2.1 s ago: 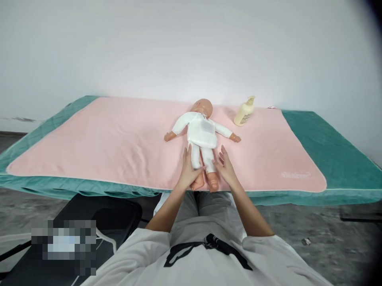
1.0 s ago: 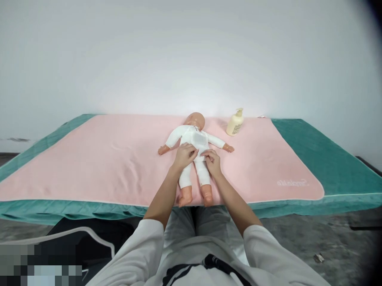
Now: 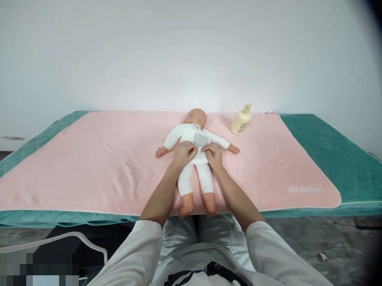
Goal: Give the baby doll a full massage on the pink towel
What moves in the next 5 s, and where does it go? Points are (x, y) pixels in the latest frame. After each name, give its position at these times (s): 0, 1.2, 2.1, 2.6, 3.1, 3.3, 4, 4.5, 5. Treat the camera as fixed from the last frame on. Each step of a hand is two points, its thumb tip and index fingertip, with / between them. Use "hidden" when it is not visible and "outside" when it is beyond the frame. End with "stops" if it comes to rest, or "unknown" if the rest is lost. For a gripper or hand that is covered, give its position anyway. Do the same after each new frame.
left hand: (197, 147)/(195, 154) (199, 143)/(199, 146) (199, 142)/(199, 136) (200, 142)/(200, 135) (199, 139)/(198, 134) (198, 135)/(197, 136) (197, 136)/(198, 134) (197, 136)/(197, 130) (194, 139)/(196, 137)
right hand: (208, 152)/(202, 153) (207, 144)/(200, 144) (203, 141)/(199, 138) (204, 142)/(198, 138) (202, 142)/(198, 137) (203, 139)/(197, 137) (202, 136)/(196, 133) (200, 137)/(195, 130) (207, 139)/(201, 134)

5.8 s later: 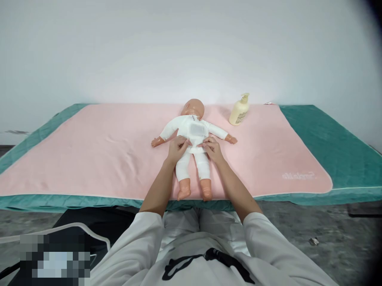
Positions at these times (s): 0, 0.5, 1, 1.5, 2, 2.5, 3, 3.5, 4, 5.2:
left hand: (189, 140)/(191, 146) (190, 140)/(191, 147) (189, 140)/(190, 147) (191, 141)/(194, 142) (195, 136)/(189, 145) (188, 129)/(191, 134) (190, 131)/(193, 134) (191, 132)/(195, 129) (192, 126)/(193, 130) (191, 127)/(194, 125)
right hand: (203, 144)/(197, 146) (201, 144)/(195, 147) (202, 142)/(196, 146) (203, 140)/(196, 141) (200, 140)/(195, 144) (205, 133)/(199, 133) (203, 133)/(198, 134) (200, 132)/(196, 129) (201, 130)/(195, 129) (199, 130)/(194, 126)

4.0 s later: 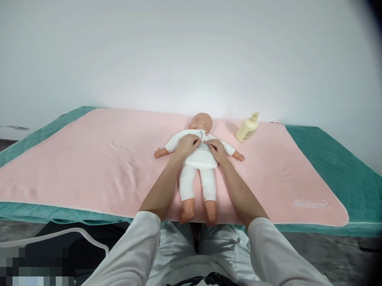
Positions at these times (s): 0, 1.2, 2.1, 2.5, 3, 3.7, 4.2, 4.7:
left hand: (200, 140)/(200, 144) (199, 141)/(202, 139) (201, 140)/(201, 135) (197, 142)/(200, 140) (202, 156)/(200, 163) (202, 155)/(202, 158) (202, 154)/(202, 158) (202, 154)/(202, 155)
right hand: (209, 145)/(203, 143) (207, 145)/(202, 140) (205, 145)/(201, 138) (211, 148)/(207, 141) (212, 163)/(204, 163) (210, 162)/(204, 160) (209, 160)/(203, 160) (208, 161)/(203, 156)

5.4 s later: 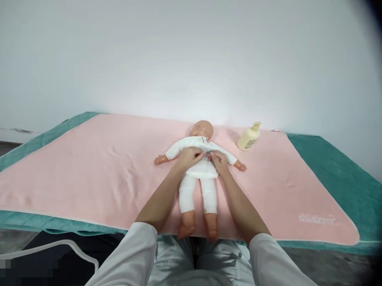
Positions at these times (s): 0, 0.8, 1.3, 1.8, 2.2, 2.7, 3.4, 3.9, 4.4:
left hand: (205, 152)/(199, 160) (204, 151)/(205, 151) (202, 151)/(204, 147) (203, 151)/(204, 146) (203, 151)/(204, 146) (203, 151)/(204, 145) (203, 153)/(204, 153) (205, 162)/(196, 169) (207, 164)/(199, 170)
right hand: (210, 153)/(207, 159) (208, 153)/(203, 150) (208, 154)/(203, 149) (208, 154)/(204, 148) (208, 154)/(203, 148) (207, 154)/(203, 147) (212, 158)/(208, 153) (212, 170)/(205, 172) (209, 169)/(204, 171)

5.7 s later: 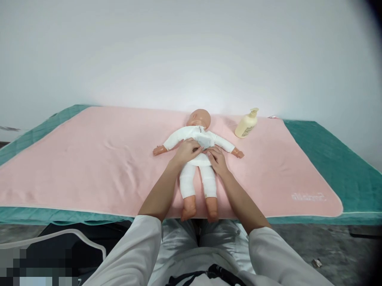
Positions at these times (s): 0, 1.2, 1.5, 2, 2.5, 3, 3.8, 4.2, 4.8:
left hand: (203, 147)/(200, 154) (200, 143)/(202, 142) (199, 141)/(202, 138) (199, 135)/(199, 138) (198, 136)/(200, 136) (198, 136)/(200, 136) (197, 137)/(200, 135) (201, 146)/(202, 148) (201, 151)/(200, 155)
right hand: (208, 153)/(202, 154) (207, 146)/(202, 143) (206, 143)/(202, 139) (204, 137)/(199, 140) (205, 138)/(199, 137) (205, 139)/(199, 137) (205, 140)/(201, 135) (213, 148)/(208, 144) (209, 154)/(203, 156)

